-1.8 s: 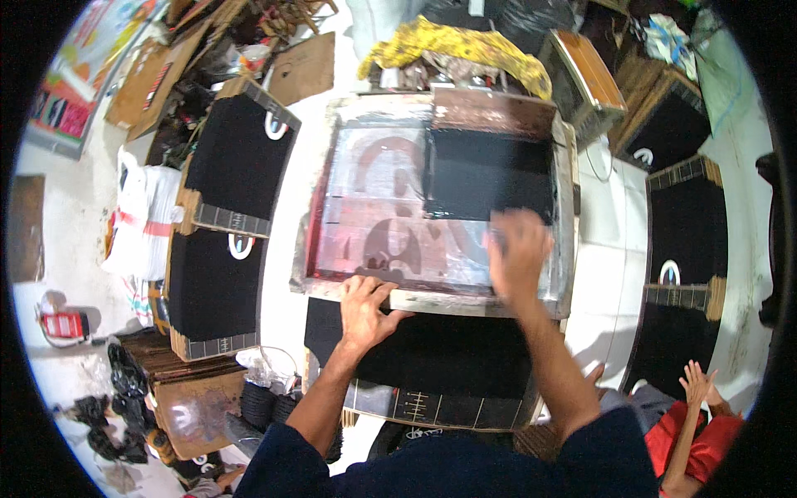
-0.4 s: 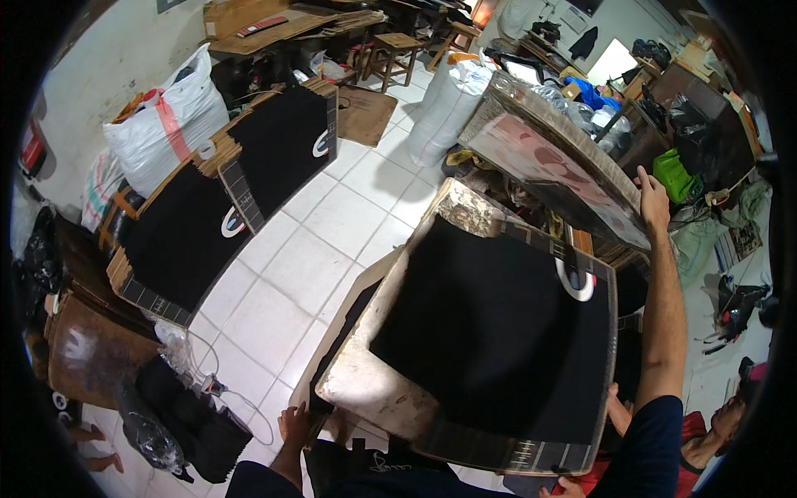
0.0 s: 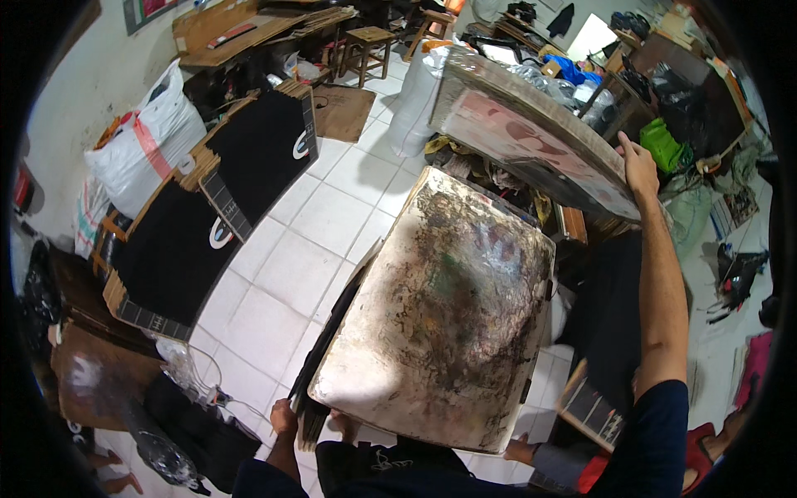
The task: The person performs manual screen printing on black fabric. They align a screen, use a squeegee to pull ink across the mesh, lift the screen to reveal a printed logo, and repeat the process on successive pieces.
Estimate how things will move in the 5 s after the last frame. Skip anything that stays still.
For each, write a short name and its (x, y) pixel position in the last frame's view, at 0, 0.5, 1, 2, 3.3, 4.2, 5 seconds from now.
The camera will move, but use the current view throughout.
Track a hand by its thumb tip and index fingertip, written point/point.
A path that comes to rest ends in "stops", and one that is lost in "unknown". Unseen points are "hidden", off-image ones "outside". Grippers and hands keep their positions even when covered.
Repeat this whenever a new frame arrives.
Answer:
wooden screen printing frame: (538, 137) (532, 141) (526, 144) (533, 143) (495, 257) (456, 271) (454, 273)
wooden squeegee: (543, 214) (543, 214) (543, 214) (543, 214) (543, 214) (522, 226) (532, 245)
board with black printed fabric: (334, 336) (253, 304) (259, 262) (440, 324) (482, 339) stops
left hand: (290, 404)/(290, 401) (166, 314)/(169, 314) (96, 323)/(99, 330) (329, 359)/(303, 349) (381, 265)/(393, 276) (412, 344)/(414, 317) (410, 345)/(413, 318)
right hand: (620, 134)/(620, 149) (614, 138)/(616, 147) (609, 141)/(615, 146) (618, 123)/(625, 138) (511, 297)/(524, 285) (505, 235)/(511, 227) (503, 265)/(507, 256)

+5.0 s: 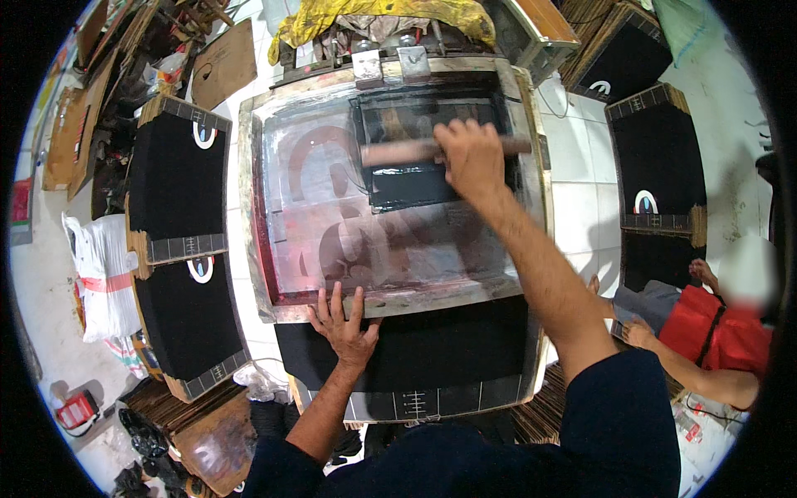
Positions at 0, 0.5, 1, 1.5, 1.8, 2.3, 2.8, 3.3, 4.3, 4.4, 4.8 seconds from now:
wooden screen printing frame: (391, 193) (397, 190) (391, 190) (395, 194) (387, 217) (299, 6) outside outside outside outside outside
wooden squeegee: (445, 149) (468, 193) (455, 156) (457, 85) stops
board with black printed fabric: hidden hidden hidden hidden hidden hidden (339, 332) (186, 360) (398, 261) (403, 258) (406, 253)
left hand: (378, 314)/(360, 290) (368, 312)/(359, 289) (368, 317)/(359, 295) (373, 316)/(359, 294) (357, 325)/(318, 284) (336, 370)/(341, 369) (339, 383)/(337, 380) (175, 442)/(177, 440) (311, 362)/(296, 365) (312, 358)/(297, 358) (313, 356)/(290, 355)
right hand: (446, 156)/(444, 143) (453, 169)/(448, 161) (445, 150)/(441, 132) (450, 187)/(459, 157) (465, 267)/(491, 231) unknown

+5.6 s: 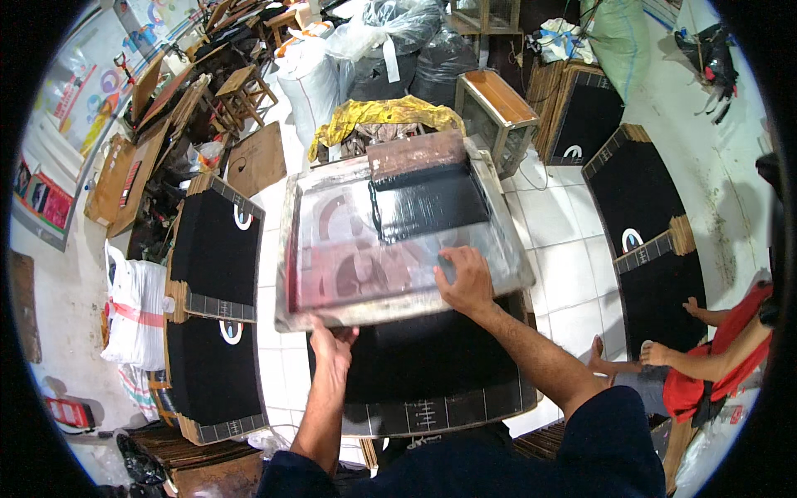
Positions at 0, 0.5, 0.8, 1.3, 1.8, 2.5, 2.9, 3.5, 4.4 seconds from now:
wooden screen printing frame: (396, 237) (399, 248) (398, 250) (398, 248) (398, 249) (399, 246) (400, 245) (402, 237) (351, 101)
wooden squeegee: (417, 154) (418, 167) (417, 166) (424, 197) (428, 203) (431, 207) (424, 185) (421, 155) hidden
left hand: (305, 310)/(328, 307) (401, 339)/(379, 314) (399, 343)/(382, 318) (401, 339)/(382, 316) (399, 338)/(379, 315) (393, 332)/(379, 315) (391, 335)/(380, 317) (395, 328)/(374, 302) (368, 430)/(368, 432)
right hand: (438, 264)/(443, 246) (422, 174)/(418, 156) (421, 176)/(420, 163) (434, 209)/(432, 198) (437, 215)/(431, 204) (433, 219)/(432, 205) (423, 195)/(421, 179) (432, 289)/(439, 267) (423, 27)/(445, 31)

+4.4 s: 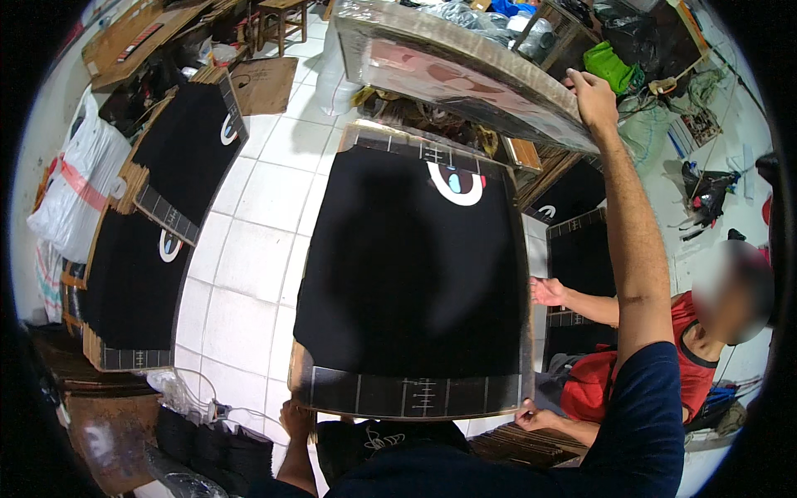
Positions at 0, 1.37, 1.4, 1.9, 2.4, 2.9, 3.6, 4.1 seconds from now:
wooden screen printing frame: (467, 77) (470, 82) (469, 80) (465, 82) (477, 78) (476, 70) (489, 72) (523, 86)
board with black printed fabric: hidden (165, 288) (182, 289) (376, 285) (400, 285) (398, 279) (394, 272) (416, 261)
left hand: (301, 402)/(299, 404) (100, 463)/(107, 462) (112, 454)/(122, 456) (259, 346)/(257, 354) (299, 348)/(274, 345) (299, 339)/(270, 335) (299, 330)/(266, 326) (441, 191)/(431, 160)
right hand: (569, 71)/(569, 81) (562, 66)/(564, 72) (562, 67)/(563, 74) (560, 71)/(560, 75) (564, 57)/(567, 70) (564, 42)/(570, 62) (561, 55)/(559, 65) (563, 55)/(556, 57)

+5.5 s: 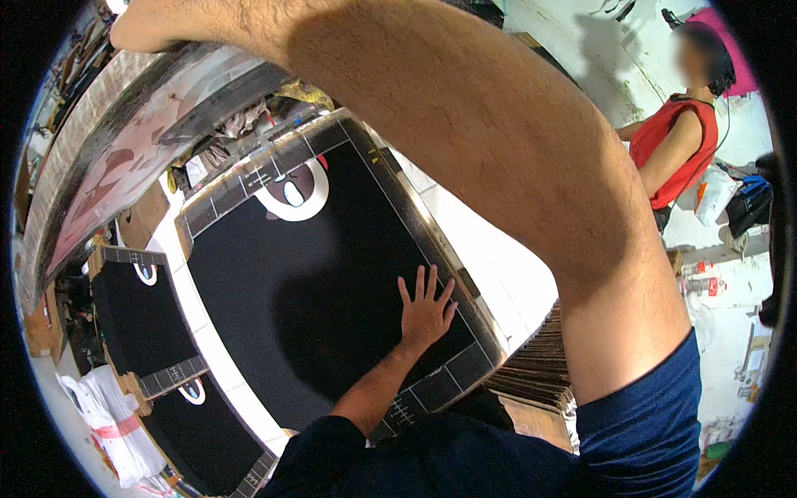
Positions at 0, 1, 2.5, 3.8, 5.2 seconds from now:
wooden screen printing frame: (131, 143) (292, 247) stops
wooden squeegee: hidden (274, 155) (265, 179) (278, 195) (282, 206)
board with black printed fabric: (336, 286) (334, 356) stops
left hand: (454, 305)/(451, 281) (274, 360)/(294, 364) (340, 349)/(314, 335) (340, 346)/(314, 333) (330, 344)/(307, 334)
right hand: (146, 12)/(165, 12) (340, 254)/(335, 233) (280, 193)/(269, 183) (312, 207)/(301, 196) (316, 208)/(305, 193)

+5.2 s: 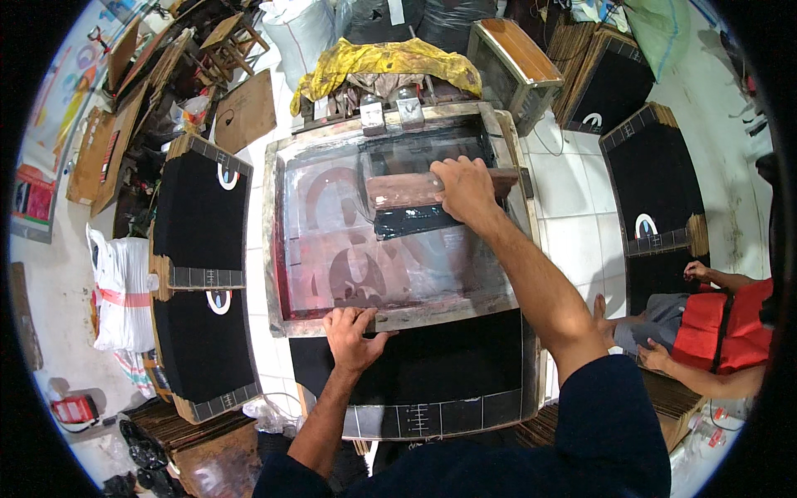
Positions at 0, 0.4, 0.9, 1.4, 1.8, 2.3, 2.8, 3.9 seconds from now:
wooden screen printing frame: (396, 224) (395, 225) (391, 218) (329, 186) (348, 78) (349, 58) (352, 43) (343, 41)
wooden squeegee: (441, 188) (429, 163) (407, 95) (407, 95) hidden hidden hidden hidden
board with black printed fabric: hidden hidden hidden hidden hidden hidden (343, 343) (297, 339)
left hand: (390, 330)/(374, 311) (390, 333)/(375, 313) (391, 331)/(375, 312) (323, 283)/(273, 243) (318, 381)/(319, 384) (366, 406)/(369, 408) (367, 406)/(368, 406) (292, 399)/(291, 402)
right hand: (441, 196)/(437, 177) (435, 180)/(432, 160) (437, 195)/(443, 167) (438, 154)/(463, 138) outside/(474, 10) outside outside outside

